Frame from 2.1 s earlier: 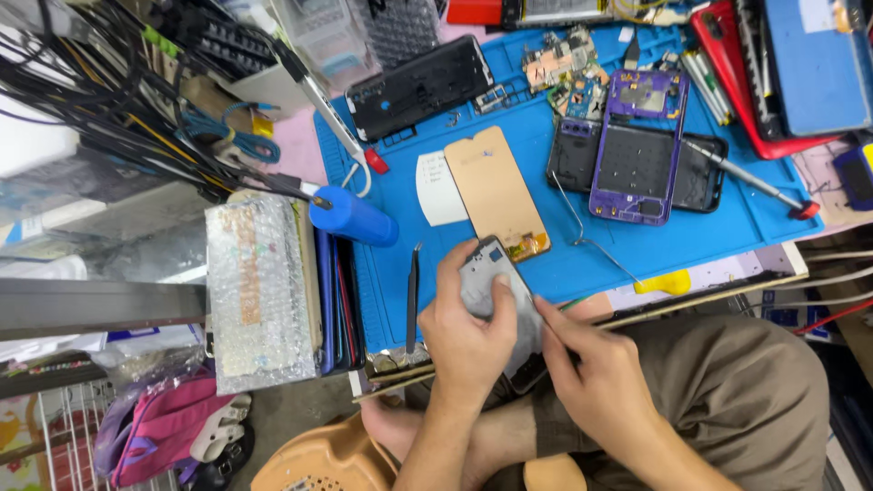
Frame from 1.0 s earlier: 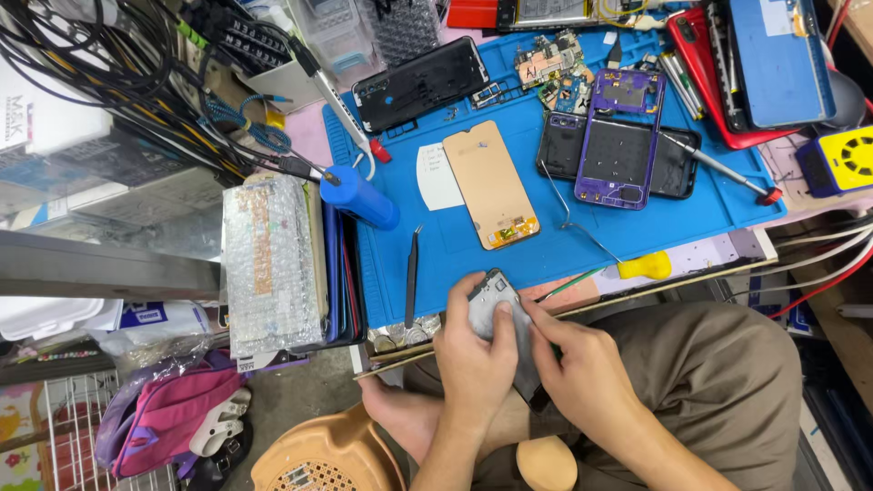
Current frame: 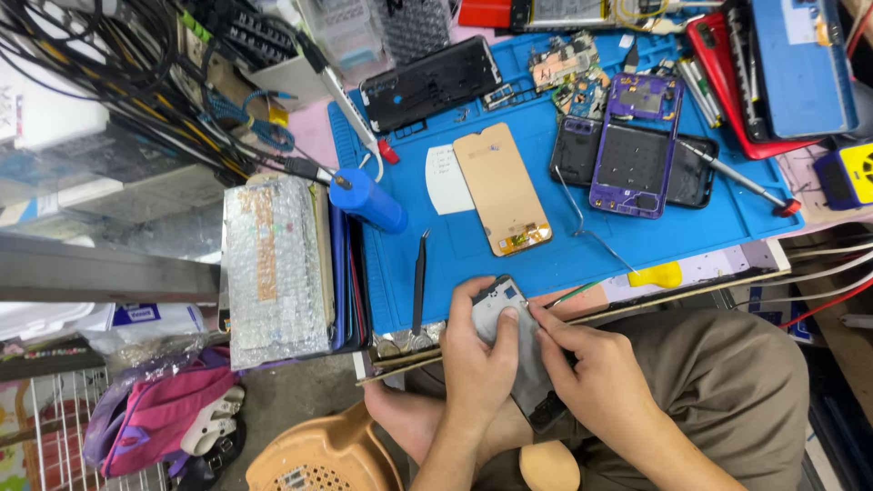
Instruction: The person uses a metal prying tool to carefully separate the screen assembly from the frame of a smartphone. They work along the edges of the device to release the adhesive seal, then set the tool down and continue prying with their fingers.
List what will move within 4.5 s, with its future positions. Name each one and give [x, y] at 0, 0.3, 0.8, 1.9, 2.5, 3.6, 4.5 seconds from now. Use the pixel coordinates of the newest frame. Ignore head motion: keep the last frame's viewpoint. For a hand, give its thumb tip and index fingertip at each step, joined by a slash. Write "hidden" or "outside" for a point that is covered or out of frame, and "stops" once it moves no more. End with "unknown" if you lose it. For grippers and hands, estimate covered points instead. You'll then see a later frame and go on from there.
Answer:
green-handled metal prying tool: [565, 351] [556, 339] [546, 319] [572, 357] [562, 337] [561, 352] [562, 348]
right hand: [540, 338]/[533, 305] [534, 324]/[529, 294] [527, 323]/[518, 296] [547, 340]/[542, 309] [537, 324]/[533, 294] [540, 336]/[534, 297] [539, 331]/[532, 290]

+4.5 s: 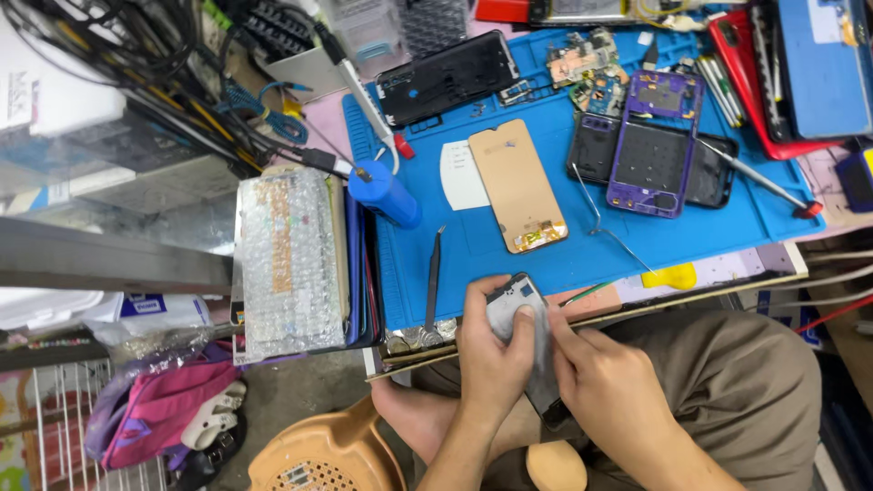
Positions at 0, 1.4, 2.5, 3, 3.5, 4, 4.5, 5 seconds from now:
gray smartphone frame: [527, 342] [528, 348] [529, 348] [531, 351] [535, 346] [566, 439] outside outside
green-handled metal prying tool: [574, 348] [578, 370] [580, 361] [576, 346] [587, 341] [610, 355] [693, 403] [656, 469]
left hand: [524, 305]/[507, 276] [520, 311]/[504, 285] [523, 310]/[505, 283] [523, 310]/[505, 283] [521, 310]/[504, 284] [557, 396]/[542, 354] outside/[567, 460] outside/[605, 463]
right hand: [550, 330]/[544, 289] [558, 360]/[556, 329] [554, 345]/[549, 313] [548, 321]/[538, 290] [563, 334]/[555, 304] [573, 365]/[568, 350] [655, 407]/[639, 383] [642, 468]/[652, 458]

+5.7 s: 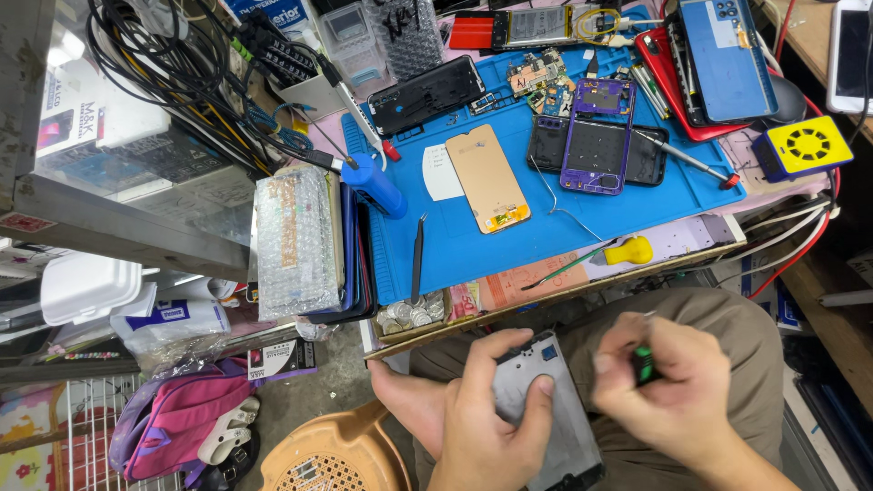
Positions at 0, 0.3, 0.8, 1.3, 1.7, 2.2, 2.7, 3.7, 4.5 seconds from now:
gray smartphone frame: [548, 416] [542, 411] [523, 390] [506, 382] [482, 315] [467, 260] stops
green-handled metal prying tool: [642, 357] [653, 336] [622, 389] [624, 404] [567, 322] [549, 300] [544, 298] [540, 291] [545, 290]
left hand: [541, 388]/[523, 342] [534, 374]/[511, 322] [509, 352]/[472, 311] [491, 348]/[450, 308] [460, 286]/[430, 265] [458, 234]/[421, 219] [458, 230]/[423, 214] stops
right hand: [604, 361]/[619, 363] [617, 335]/[615, 354] [582, 411]/[580, 401] [591, 416]/[598, 395] [547, 322]/[561, 318] [541, 309]/[532, 277] [534, 300]/[530, 282] [527, 287]/[519, 270] [538, 293]/[532, 284]

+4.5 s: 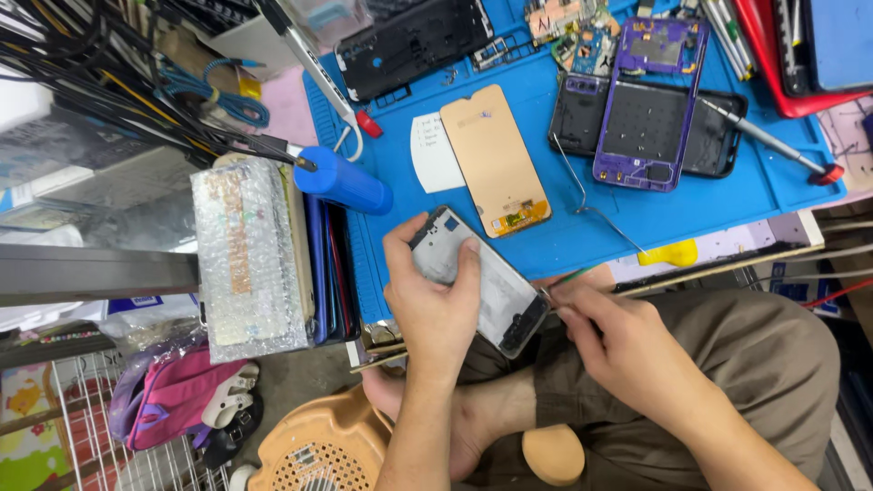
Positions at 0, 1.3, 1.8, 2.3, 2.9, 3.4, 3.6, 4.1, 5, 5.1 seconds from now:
green-handled metal prying tool: [576, 315] [583, 328] [576, 322] [563, 317] [566, 320] [560, 320] [566, 326] [570, 338] [572, 340] [554, 314]
right hand: [567, 318]/[560, 305] [572, 335]/[569, 317] [558, 318]/[553, 301] [546, 317]/[542, 300] [549, 317]/[545, 294] [547, 321]/[542, 305] [547, 308]/[544, 289] [543, 299]/[540, 282] [545, 303]/[542, 285] [539, 310]/[534, 288]

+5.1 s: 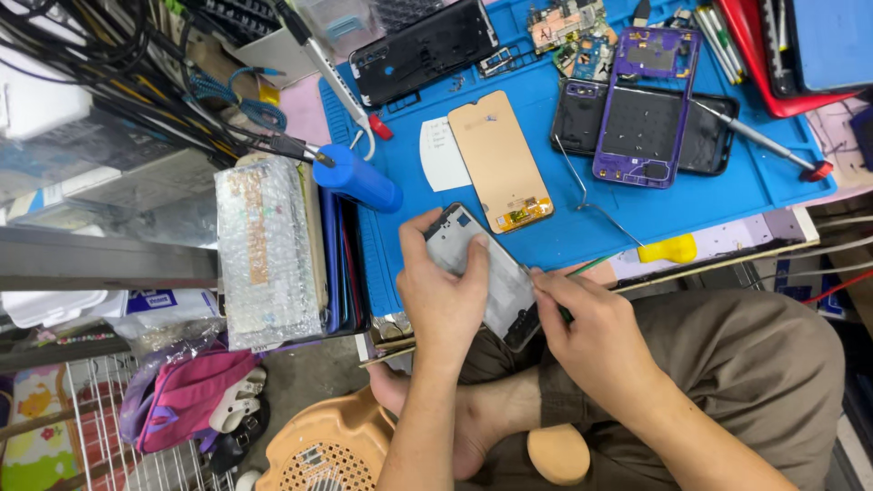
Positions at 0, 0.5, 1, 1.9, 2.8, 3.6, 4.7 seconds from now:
green-handled metal prying tool: [558, 307] [568, 314] [576, 316] [568, 305] [560, 300] [551, 294] [543, 284]
right hand: [544, 303]/[539, 283] [557, 326]/[556, 282] [553, 316]/[545, 287] [546, 314]/[536, 287] [539, 302]/[533, 276] [535, 302]/[528, 275] [519, 281]/[512, 253]

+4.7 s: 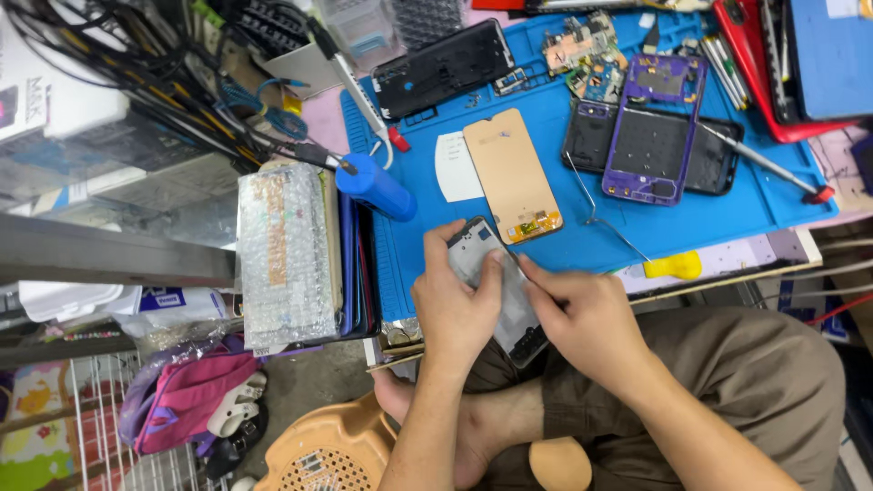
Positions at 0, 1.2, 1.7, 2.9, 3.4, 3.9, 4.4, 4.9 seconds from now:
gray smartphone frame: [499, 292] [513, 341] [512, 340] [508, 338] [513, 344] [520, 359] [514, 365] [507, 364]
green-handled metal prying tool: [554, 297] [565, 338] [559, 330] [550, 330] [552, 322] [556, 321] [564, 322] [571, 308]
left hand: [498, 253]/[460, 227] [498, 293]/[476, 269] [495, 291]/[476, 272] [495, 291]/[476, 271] [497, 286]/[481, 268] [508, 309]/[494, 281] [511, 312]/[503, 286] [510, 312]/[500, 285]
right hand: [530, 293]/[524, 266] [544, 336]/[537, 307] [537, 322]/[528, 296] [520, 311]/[511, 285] [523, 302]/[513, 275] [532, 316]/[525, 297] [539, 319]/[524, 292] [554, 315]/[520, 284]

